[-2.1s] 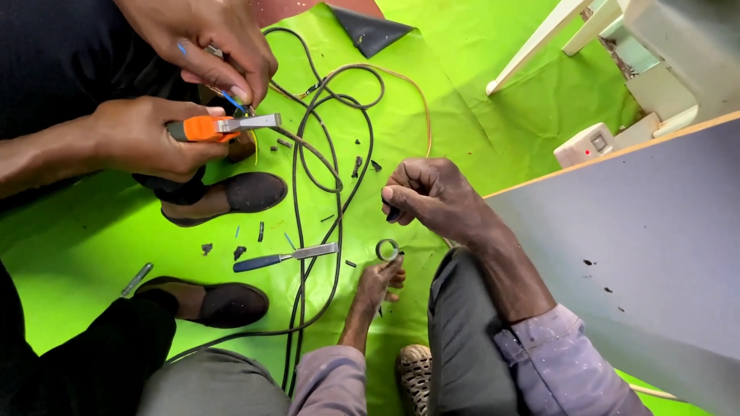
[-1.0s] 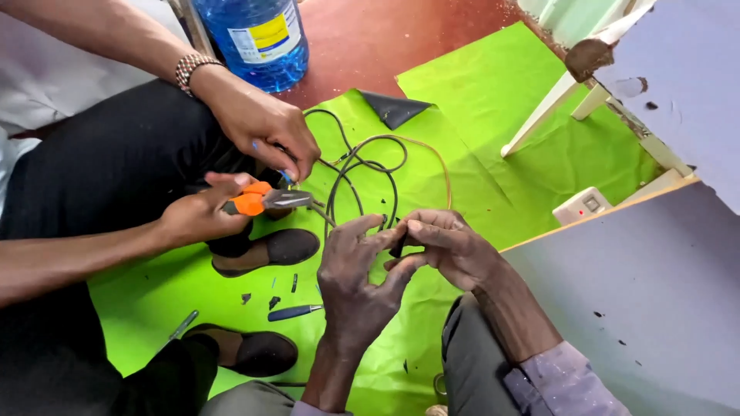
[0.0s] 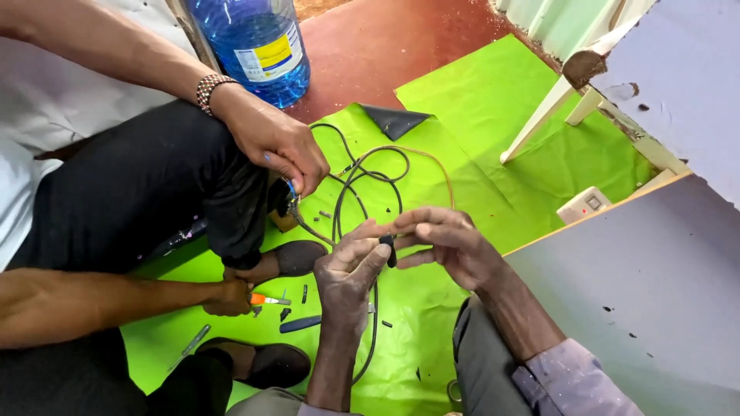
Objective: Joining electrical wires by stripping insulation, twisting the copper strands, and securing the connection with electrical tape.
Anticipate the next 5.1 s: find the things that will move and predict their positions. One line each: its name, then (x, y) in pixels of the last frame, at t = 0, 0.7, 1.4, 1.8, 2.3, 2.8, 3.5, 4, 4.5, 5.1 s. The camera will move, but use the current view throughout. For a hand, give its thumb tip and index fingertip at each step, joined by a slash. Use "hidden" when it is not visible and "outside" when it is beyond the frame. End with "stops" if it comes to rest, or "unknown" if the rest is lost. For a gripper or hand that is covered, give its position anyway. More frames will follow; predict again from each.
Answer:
short strip of black electrical tape: (388, 250) (384, 246) (380, 229) (343, 186) (324, 234) (322, 235) (322, 225) (313, 212) (291, 200) (270, 200)
left hand: (388, 246)/(390, 246) (381, 246)/(384, 244) (362, 295)/(369, 297) (298, 305)/(286, 320) (327, 307)/(317, 330) (326, 311)/(323, 327) (217, 243)/(246, 249) (276, 214)/(283, 208) (305, 226)/(310, 217) (292, 201)/(296, 186)
right hand: (421, 230)/(398, 219) (392, 247)/(387, 241) (394, 235)/(390, 235) (358, 190)/(353, 192) (336, 235)/(336, 237) (332, 237)/(334, 239) (331, 229)/(333, 229) (322, 214)/(327, 215) (300, 204)/(306, 205) (281, 200)/(286, 201)

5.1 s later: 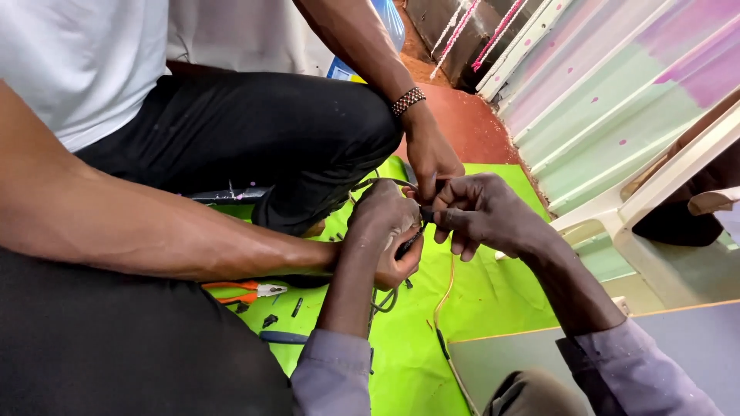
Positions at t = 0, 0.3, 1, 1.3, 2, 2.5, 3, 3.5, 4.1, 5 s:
short strip of black electrical tape: (427, 214) (427, 216) (439, 238) (430, 240) (425, 244) (429, 238) (424, 238) (425, 237) (430, 234) (417, 231)
left hand: (411, 223)/(408, 213) (408, 223)/(402, 218) (421, 228)/(420, 233) (420, 228)/(418, 227) (436, 275)/(435, 277) (426, 240)/(420, 243) (414, 227)/(419, 232) (412, 235)/(414, 237) (416, 241)/(419, 239) (408, 240)/(413, 256)
right hand: (438, 218)/(438, 221) (436, 221)/(439, 229) (450, 243)/(449, 248) (440, 242)/(438, 246) (432, 248)/(431, 253) (435, 241)/(429, 239) (436, 241)/(429, 240) (437, 239)/(433, 241) (439, 236)/(439, 243) (441, 205)/(440, 244)

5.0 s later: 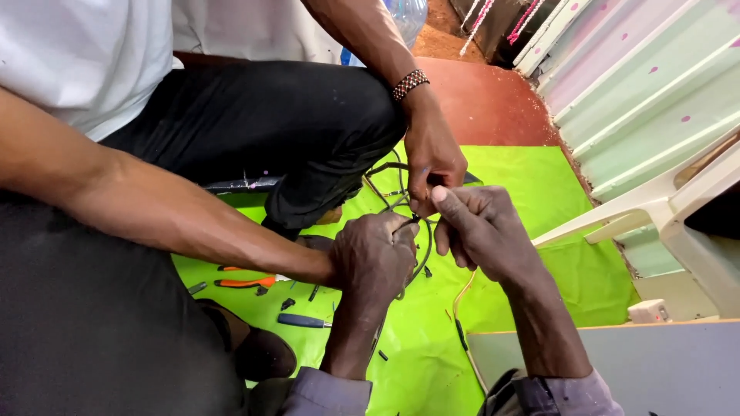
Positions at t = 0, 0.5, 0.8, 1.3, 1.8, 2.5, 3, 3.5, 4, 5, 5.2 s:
short strip of black electrical tape: (415, 218) (413, 226) (408, 228) (408, 222) (415, 224) (428, 228) (432, 229) (431, 227) stops
left hand: (407, 227)/(412, 245) (401, 222)/(405, 232) (405, 219)/(396, 220) (403, 218)/(399, 225) (398, 257)/(399, 251) (396, 240)/(414, 234) (412, 227)/(419, 222) (410, 241)/(407, 240) (410, 221)/(412, 216) (420, 227)/(419, 206) (416, 226)/(416, 208)
right hand: (441, 191)/(439, 234) (425, 232)/(425, 247) (421, 236)/(424, 248) (428, 235)/(430, 243) (398, 229)/(418, 239) (443, 229)/(444, 245) (445, 229)/(445, 245) (445, 229)/(447, 245) (441, 229)/(444, 246) (442, 221)/(444, 239) (441, 222)/(443, 241)

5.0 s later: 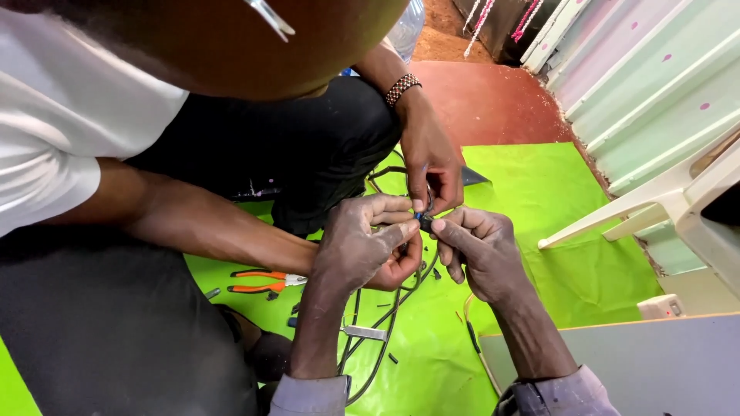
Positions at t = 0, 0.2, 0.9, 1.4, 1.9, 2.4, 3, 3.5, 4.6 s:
right hand: (437, 223)/(441, 240) (436, 224)/(439, 242) (440, 219)/(442, 240) (441, 218)/(443, 238) (441, 219)/(441, 238) (443, 218)/(442, 237) (443, 218)/(444, 237) (420, 211)/(428, 231) (436, 232)/(435, 239)

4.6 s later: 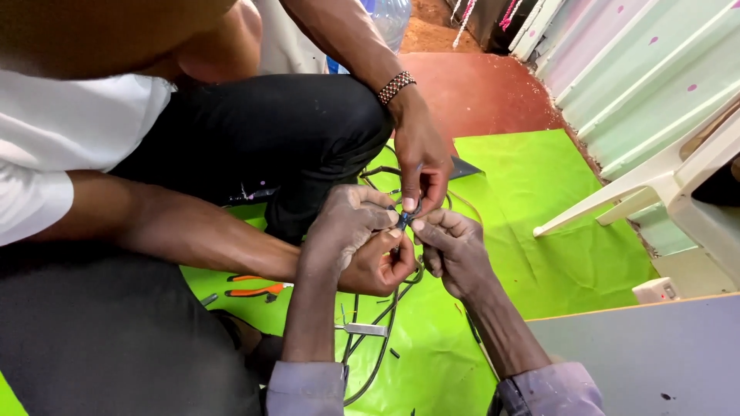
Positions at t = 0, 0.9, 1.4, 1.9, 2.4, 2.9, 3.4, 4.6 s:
short strip of black electrical tape: (406, 221) (411, 234) (411, 232) (428, 235) (433, 226) (428, 230) (423, 233) (416, 240)
left hand: (392, 215)/(391, 205) (408, 232)/(412, 227) (403, 225)/(388, 232) (411, 233)/(413, 231) (412, 229)/(417, 230) (420, 230)/(422, 232) (404, 234)/(406, 237) (402, 237)/(388, 235)
right hand: (420, 221)/(420, 228) (413, 238)/(412, 234) (417, 238)/(415, 234) (435, 240)/(429, 240) (442, 230)/(430, 231) (494, 212)/(439, 224) (434, 240)/(427, 240) (422, 243)/(425, 244)

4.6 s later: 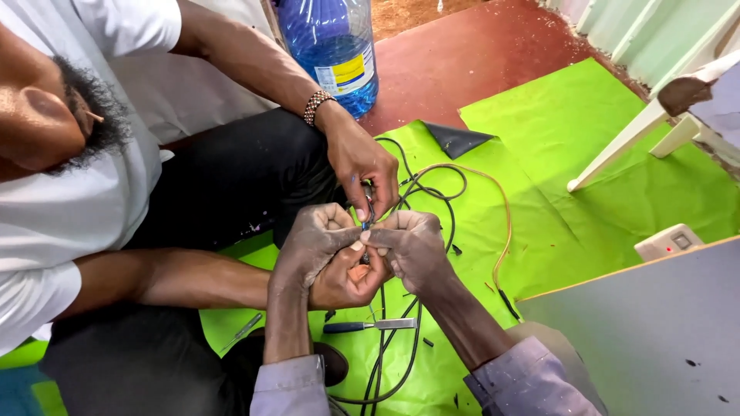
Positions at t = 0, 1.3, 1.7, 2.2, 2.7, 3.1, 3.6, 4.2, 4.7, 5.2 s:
black electrical tape roll: hidden (481, 399) (456, 291) (428, 270) (431, 261) (434, 265) (429, 269) (427, 278) (419, 277) (420, 280)
short strip of black electrical tape: (365, 232) hidden (361, 214) stops
left hand: (362, 230)/(352, 232) (483, 400)/(473, 398) (445, 294)/(447, 281) (422, 265)/(428, 257) (440, 269)/(432, 260) (433, 262)/(436, 280) (420, 272)/(435, 268) (422, 278)/(423, 267) (415, 271)/(417, 271) (417, 270)/(418, 273)
right hand: (369, 235)/(374, 234) (438, 222)/(454, 231) (468, 219)/(477, 233) (448, 259)/(450, 270) (453, 250)/(453, 259) (456, 258)/(455, 264) (467, 247)/(476, 253) (473, 244)/(476, 250) (468, 252)/(464, 242) (424, 251)/(415, 246)

